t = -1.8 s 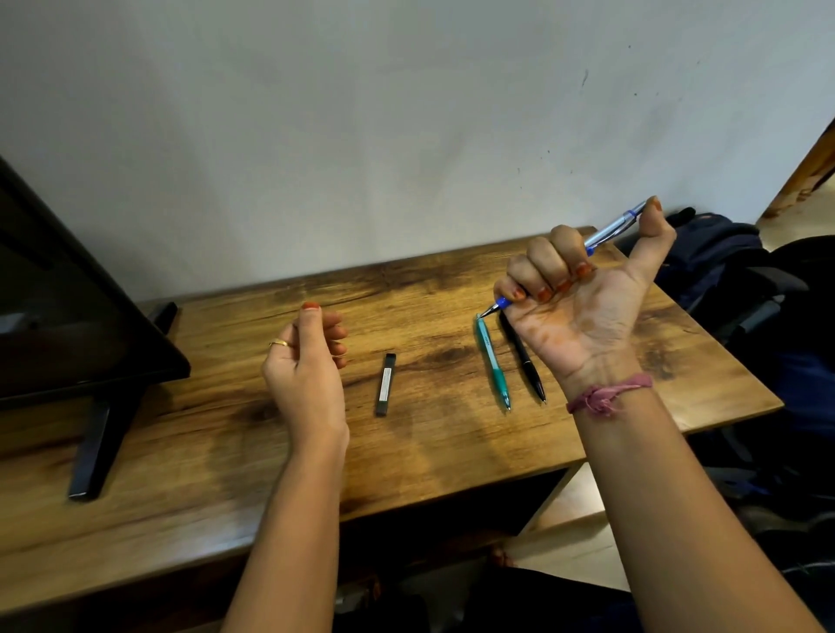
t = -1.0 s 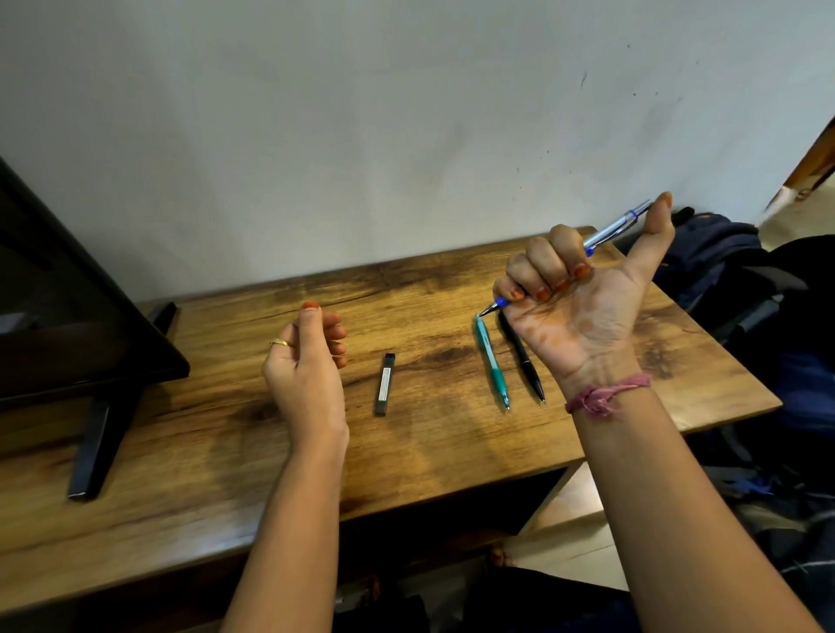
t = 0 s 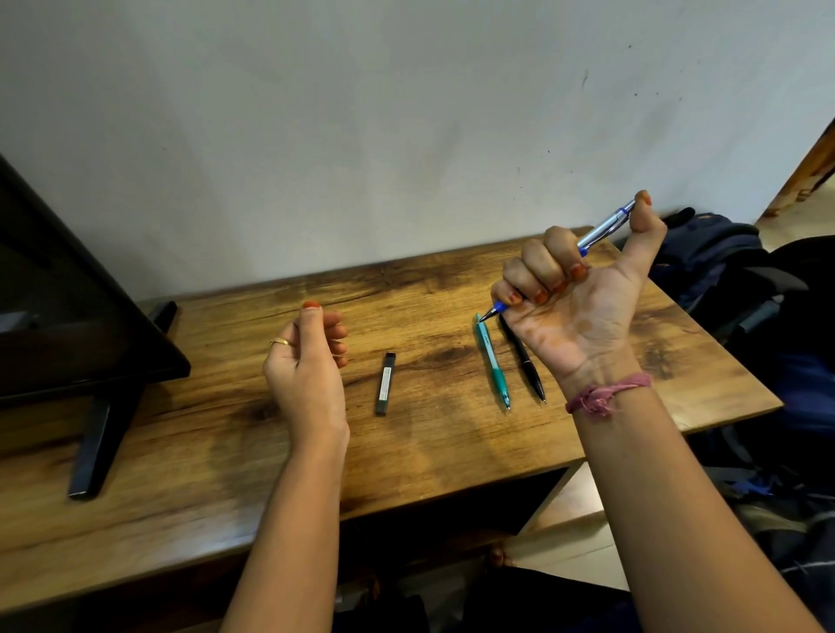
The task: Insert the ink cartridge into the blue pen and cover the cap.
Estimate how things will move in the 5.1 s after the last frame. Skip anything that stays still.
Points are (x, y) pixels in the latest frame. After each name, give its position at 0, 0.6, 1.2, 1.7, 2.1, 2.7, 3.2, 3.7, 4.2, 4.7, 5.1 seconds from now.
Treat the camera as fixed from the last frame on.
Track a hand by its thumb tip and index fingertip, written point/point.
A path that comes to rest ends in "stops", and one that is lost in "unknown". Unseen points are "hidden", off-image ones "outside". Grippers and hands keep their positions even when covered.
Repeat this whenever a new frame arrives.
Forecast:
right hand: (620, 209)/(583, 262) (625, 205)/(579, 263) (625, 202)/(579, 265) (630, 199)/(574, 269) (627, 199)/(573, 269) (632, 205)/(578, 275) (626, 195)/(577, 271) (619, 194)/(573, 271) (626, 192)/(572, 269) stops

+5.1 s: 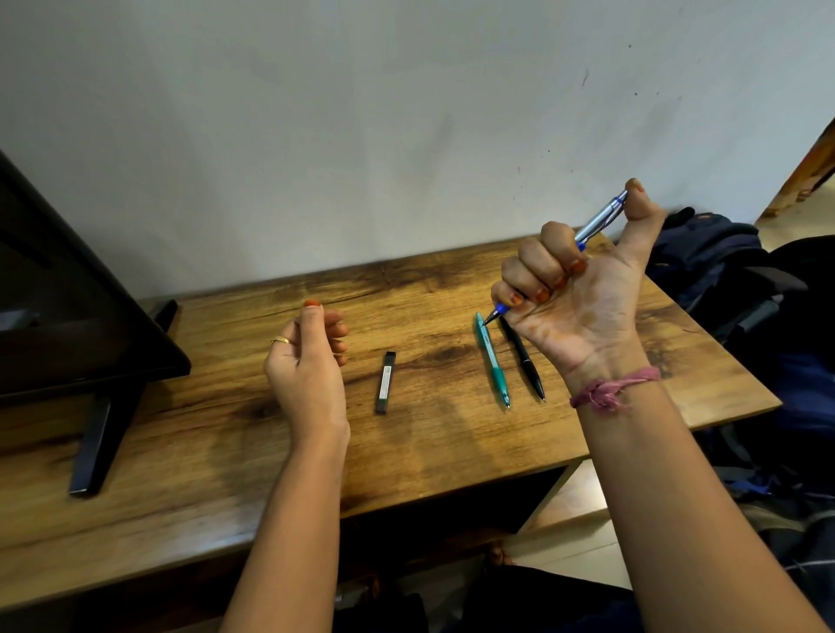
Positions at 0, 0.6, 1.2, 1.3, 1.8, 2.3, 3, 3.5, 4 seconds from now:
right hand: (628, 185)/(580, 269) (630, 185)/(578, 268) (616, 192)/(570, 266) (619, 188)/(569, 266) (603, 201)/(572, 270) (616, 196)/(574, 270) (626, 184)/(580, 269) (638, 181)/(587, 267) (634, 179)/(590, 267)

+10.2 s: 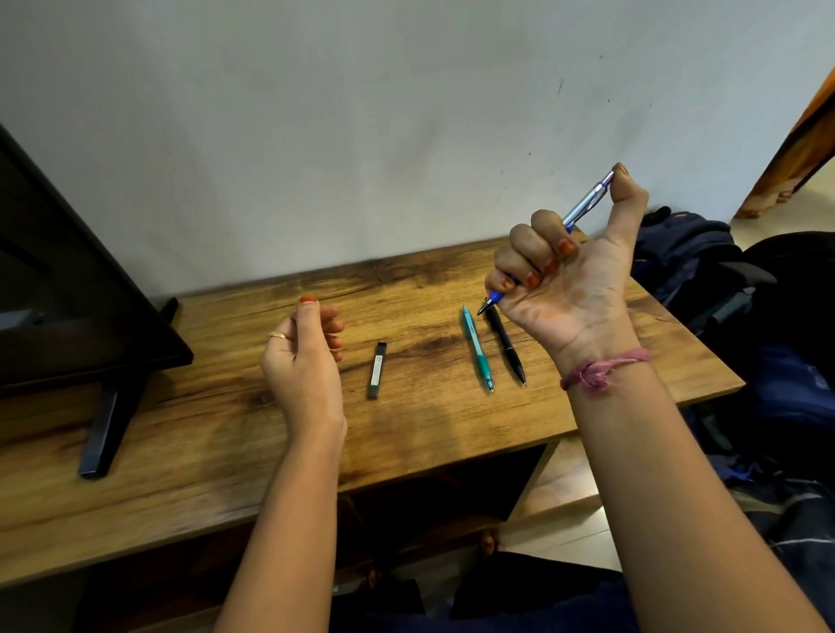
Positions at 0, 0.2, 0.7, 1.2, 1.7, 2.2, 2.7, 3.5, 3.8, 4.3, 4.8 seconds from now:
blue and silver pen: (547, 241) (537, 239) (531, 246) (532, 245) (533, 243) (530, 247) (517, 261) (501, 265) (491, 265) (475, 262) (471, 274)
right hand: (612, 168)/(569, 250) (601, 160)/(559, 250) (581, 169)/(552, 253) (588, 169)/(553, 251) (593, 167)/(553, 251) (588, 176)/(552, 255) (571, 192)/(539, 262) (549, 205)/(521, 272) (542, 206)/(504, 257) (476, 254)/(473, 251) (462, 274)/(467, 259)

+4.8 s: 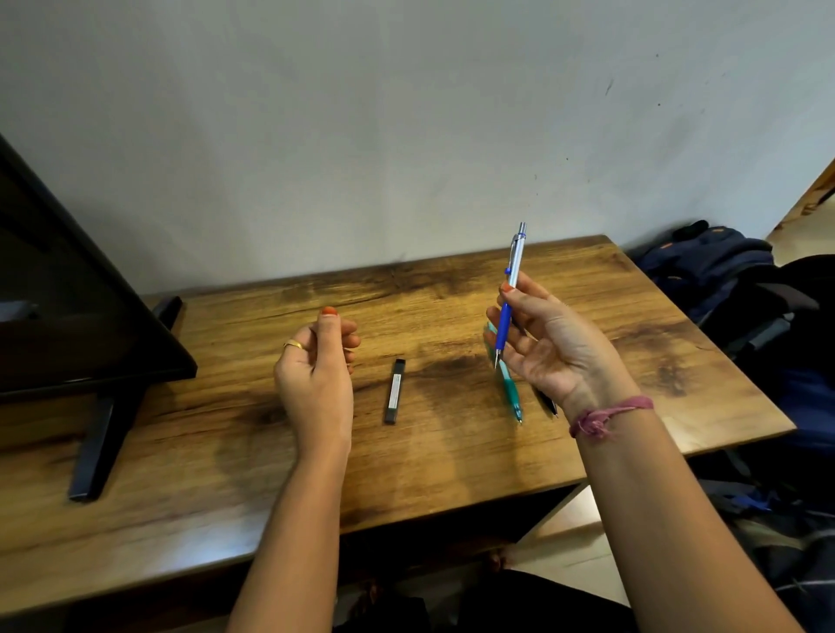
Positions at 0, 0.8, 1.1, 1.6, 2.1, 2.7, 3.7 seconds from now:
blue and silver pen: (509, 296) (482, 373) stops
small black refill case with white label: (394, 392) (394, 392) (394, 392) (394, 392) (394, 392) (394, 392) (444, 380)
left hand: (324, 311)/(352, 325) (337, 310)/(364, 326) (338, 309)/(366, 324) (339, 311)/(366, 325) (341, 311)/(367, 327) (376, 346)/(377, 353) (449, 377)/(442, 372)
right hand: (497, 294)/(503, 277) (468, 370)/(482, 359) (466, 369)/(479, 362) (462, 365)/(479, 355) (464, 366)/(480, 356) (501, 334)/(506, 324) (549, 346)/(554, 338)

